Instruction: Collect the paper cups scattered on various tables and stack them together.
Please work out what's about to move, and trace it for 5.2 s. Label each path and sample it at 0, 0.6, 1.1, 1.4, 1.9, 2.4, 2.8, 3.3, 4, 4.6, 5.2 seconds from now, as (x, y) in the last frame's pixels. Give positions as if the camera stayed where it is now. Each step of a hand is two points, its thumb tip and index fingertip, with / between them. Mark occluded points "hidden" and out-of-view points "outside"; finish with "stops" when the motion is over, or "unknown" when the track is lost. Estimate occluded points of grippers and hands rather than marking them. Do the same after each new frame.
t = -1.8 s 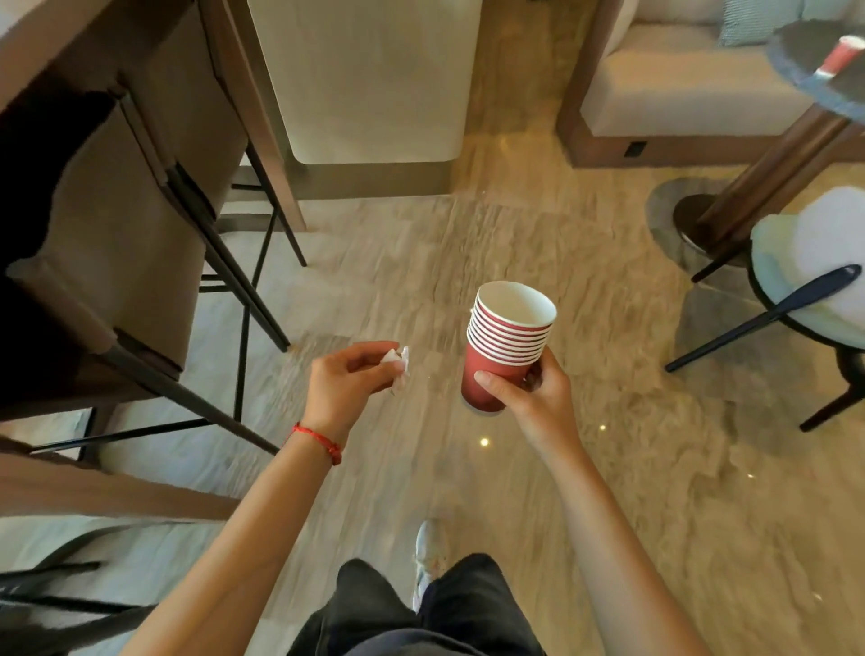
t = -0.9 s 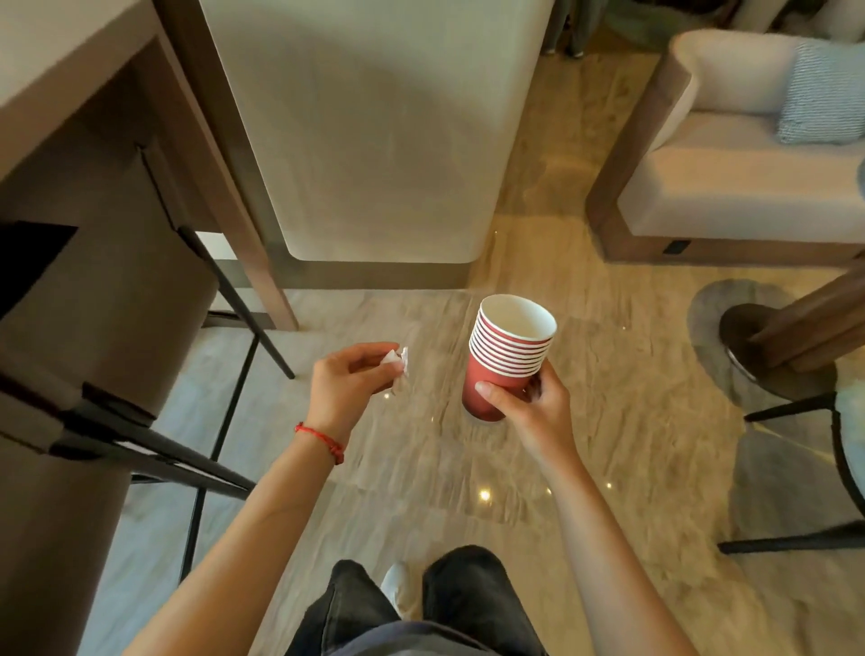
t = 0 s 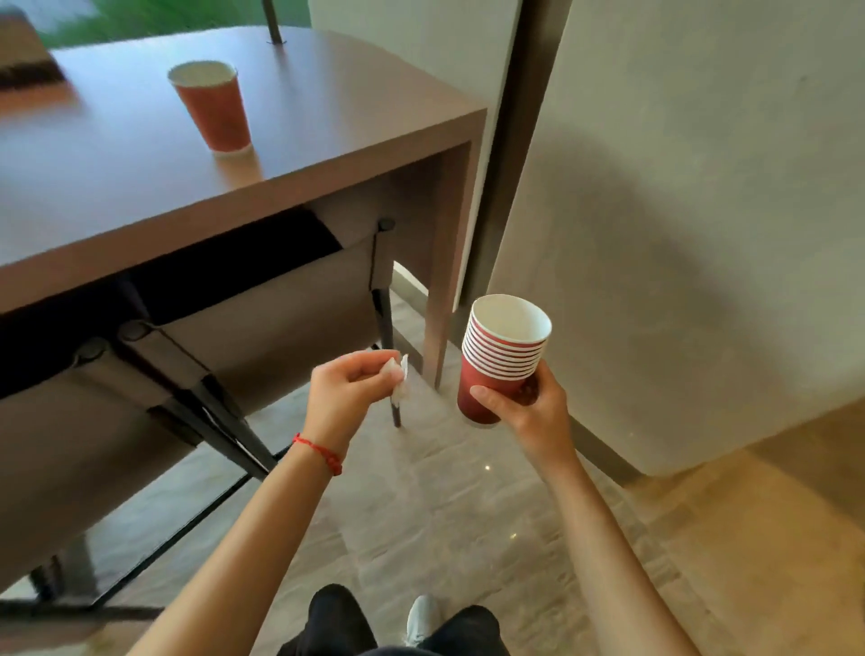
stack of red paper cups: (501, 357) (294, 228) (251, 62) outside (198, 58) (225, 93) (305, 121) (493, 294) outside outside outside
crumpled white tissue: (397, 376) (201, 260) (160, 140) (164, 127) (160, 140) (162, 143) (224, 155) (418, 274) outside outside outside
red paper cup: (214, 108) (214, 108) (214, 108) (214, 108) (214, 108) (227, 133) (279, 159) hidden hidden hidden hidden
left hand: (401, 366)/(402, 354) (201, 247)/(193, 229) (167, 137)/(157, 123) (166, 120)/(156, 106) (164, 140)/(152, 124) (166, 144)/(153, 124) (230, 156)/(220, 134) (423, 266)/(431, 256) outside outside outside
right hand: (473, 391)/(499, 349) (274, 264)/(295, 218) (231, 104)/(252, 66) (195, 23)/outside (193, 98)/(208, 70) (206, 132)/(225, 98) (272, 154)/(310, 117) (441, 303)/(497, 293) outside outside outside

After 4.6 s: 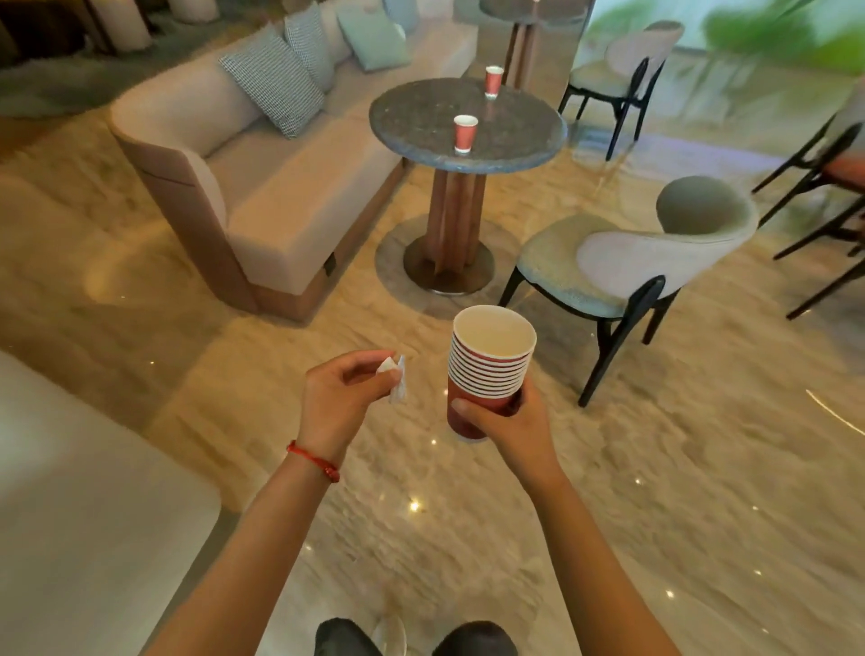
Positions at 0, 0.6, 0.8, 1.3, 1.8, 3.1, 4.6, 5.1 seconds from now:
stack of red paper cups: (488, 365) (512, 217) (519, 175) (491, 107) (489, 80) (473, 114) (587, 140) (691, 218)
crumpled white tissue: (395, 373) (430, 221) (446, 177) (432, 118) (434, 93) (437, 108) (561, 125) (658, 182)
left hand: (397, 370)/(393, 349) (432, 221)/(432, 202) (447, 178)/(446, 160) (433, 119)/(432, 103) (435, 92)/(434, 82) (439, 109)/(438, 101) (564, 126)/(572, 117) (660, 183)/(672, 176)
right hand: (450, 404)/(487, 353) (484, 243)/(508, 215) (495, 200)/(518, 170) (470, 122)/(491, 109) (473, 93)/(489, 84) (458, 127)/(475, 109) (562, 140)/(585, 143) (658, 214)/(688, 220)

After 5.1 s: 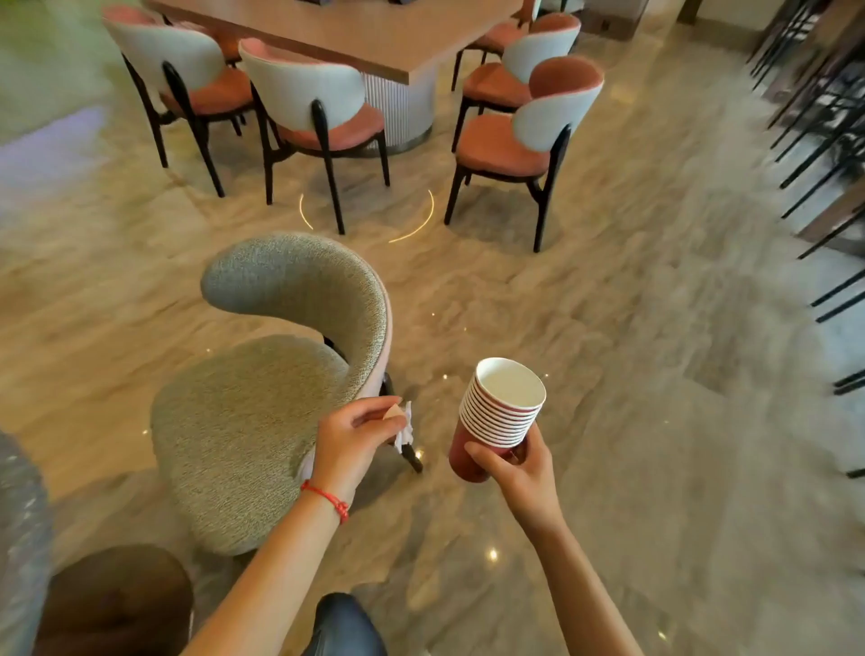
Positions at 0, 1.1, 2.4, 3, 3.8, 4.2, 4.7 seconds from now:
stack of red paper cups: (497, 413) (561, 183) (345, 91) (246, 70) (63, 84) outside outside
crumpled white tissue: (401, 423) (499, 194) (314, 116) (217, 90) (54, 110) outside outside
left hand: (404, 420)/(401, 399) (501, 190)/(497, 184) (314, 113)/(304, 112) (220, 91)/(211, 84) (57, 109)/(42, 108) outside outside
right hand: (467, 450)/(490, 413) (546, 199)/(555, 187) (347, 104)/(341, 92) (250, 82)/(242, 69) (82, 96)/(59, 83) outside outside

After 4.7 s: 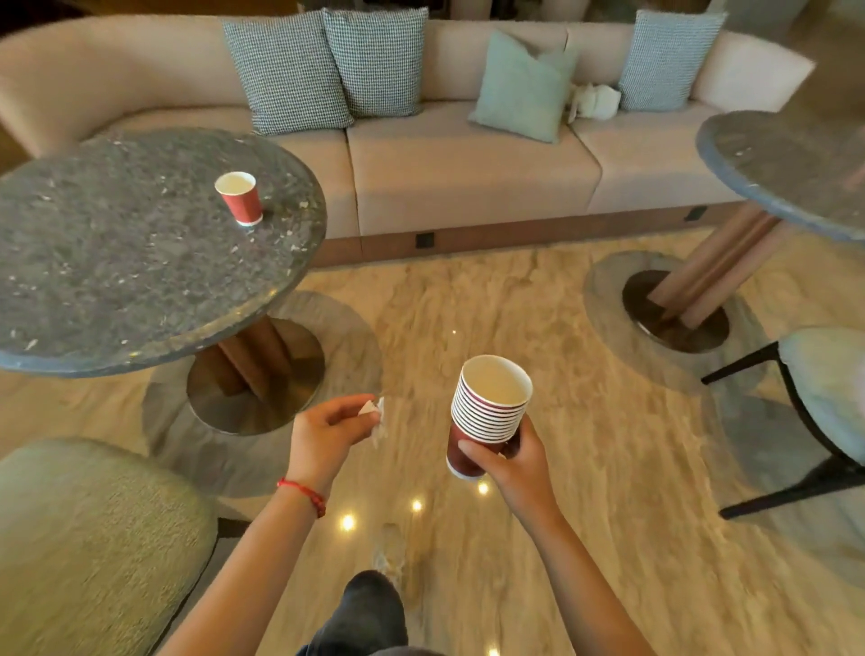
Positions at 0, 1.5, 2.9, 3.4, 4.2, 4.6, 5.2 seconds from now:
stack of red paper cups: (488, 410) (313, 148) (236, 182) (254, 165) (468, 137) (566, 148) (640, 210)
crumpled white tissue: (373, 413) (260, 187) (204, 211) (217, 200) (417, 142) (520, 139) (619, 180)
left hand: (376, 412)/(374, 395) (260, 183)/(253, 176) (202, 207)/(193, 205) (216, 197)/(208, 194) (418, 139)/(416, 133) (523, 140)/(526, 131) (622, 180)/(635, 177)
right hand: (462, 445)/(485, 405) (309, 165)/(312, 155) (237, 211)/(235, 177) (249, 193)/(253, 165) (449, 146)/(467, 143) (541, 152)/(568, 149) (609, 200)/(639, 213)

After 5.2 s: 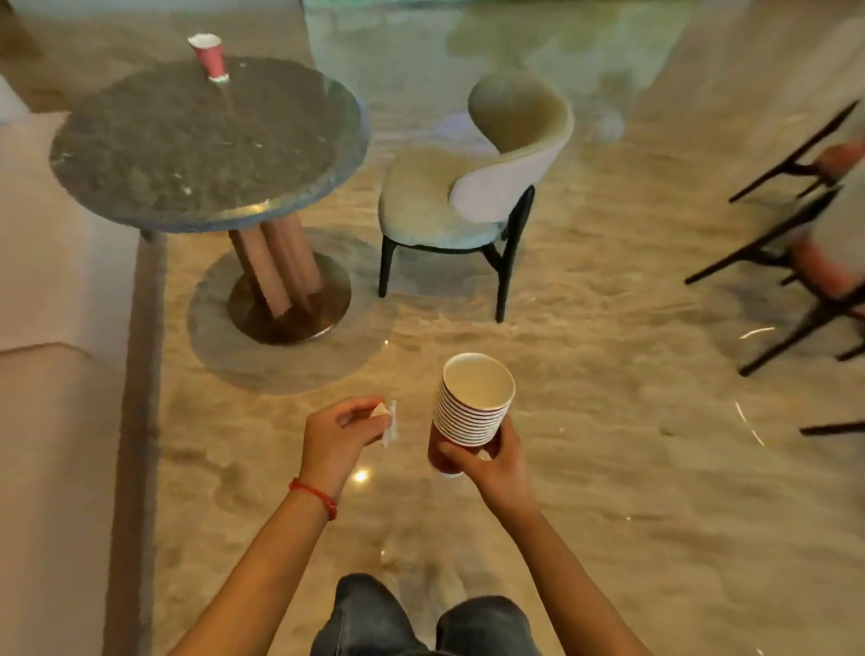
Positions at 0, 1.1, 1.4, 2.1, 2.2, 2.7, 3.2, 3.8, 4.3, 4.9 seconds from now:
stack of red paper cups: (472, 407) (768, 293) (755, 246) (781, 154) (771, 145) (691, 93) (646, 48) (569, 19) outside outside
crumpled white tissue: (385, 419) (686, 270) (686, 230) (723, 149) (715, 142) (653, 93) (612, 59) (553, 30) (482, 14) outside
left hand: (391, 417)/(382, 392) (690, 268)/(691, 255) (688, 226)/(688, 218) (725, 148)/(723, 140) (717, 141)/(713, 133) (655, 91)/(648, 88) (614, 57)/(606, 54) (553, 31)/(549, 24) (484, 13)/(477, 12) outside
right hand: (441, 448)/(468, 406) (735, 310)/(759, 296) (730, 257)/(745, 250) (765, 166)/(775, 155) (756, 157)/(765, 148) (682, 104)/(687, 95) (641, 61)/(644, 47) (572, 30)/(567, 20) (501, 5)/outside outside

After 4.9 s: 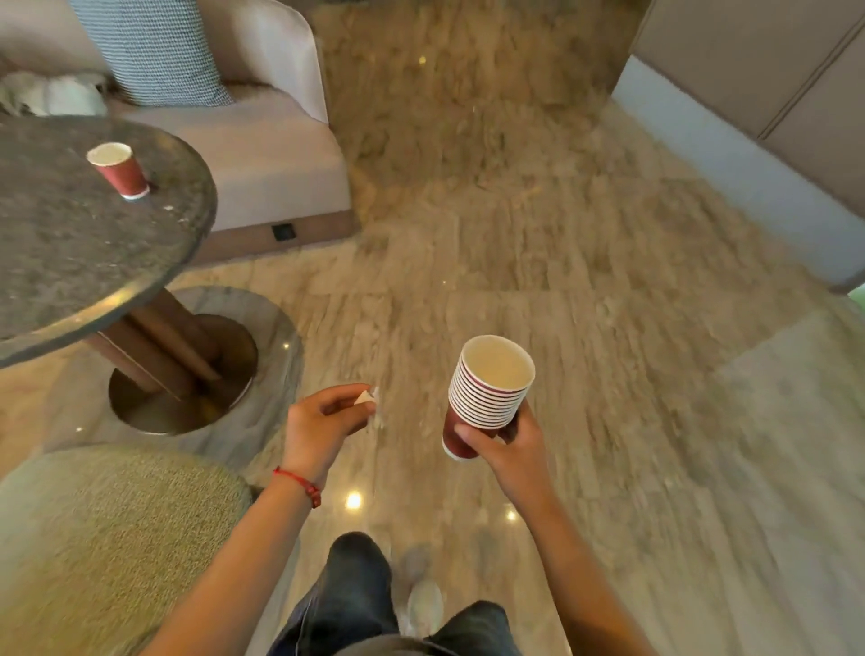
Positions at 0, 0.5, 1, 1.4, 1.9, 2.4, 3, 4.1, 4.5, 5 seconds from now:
stack of red paper cups: (488, 392) (406, 220) (373, 143) (336, 95) (226, 102) (121, 100) (75, 130) (90, 173) (122, 204) (326, 285)
crumpled white tissue: (368, 402) (326, 248) (309, 174) (288, 133) (194, 145) (111, 161) (113, 189) (133, 201) (202, 227) (401, 296)
red paper cup: (119, 170) (119, 170) (119, 170) (119, 170) (119, 170) (119, 170) (119, 170) (134, 187) (173, 208) (349, 269)
left hand: (372, 402)/(368, 382) (326, 244)/(322, 236) (309, 172)/(304, 166) (287, 130)/(280, 124) (190, 143)/(179, 135) (106, 160)/(94, 155) (106, 185)/(95, 189) (128, 203)/(112, 203) (198, 230)/(188, 231) (397, 297)/(402, 307)
right hand: (457, 429)/(486, 388) (386, 243)/(404, 224) (361, 162)/(371, 149) (333, 111)/(335, 103) (236, 117)/(226, 111) (141, 125)/(120, 102) (104, 152)/(76, 132) (130, 184)/(86, 176) (171, 200)/(123, 214) (355, 266)/(330, 297)

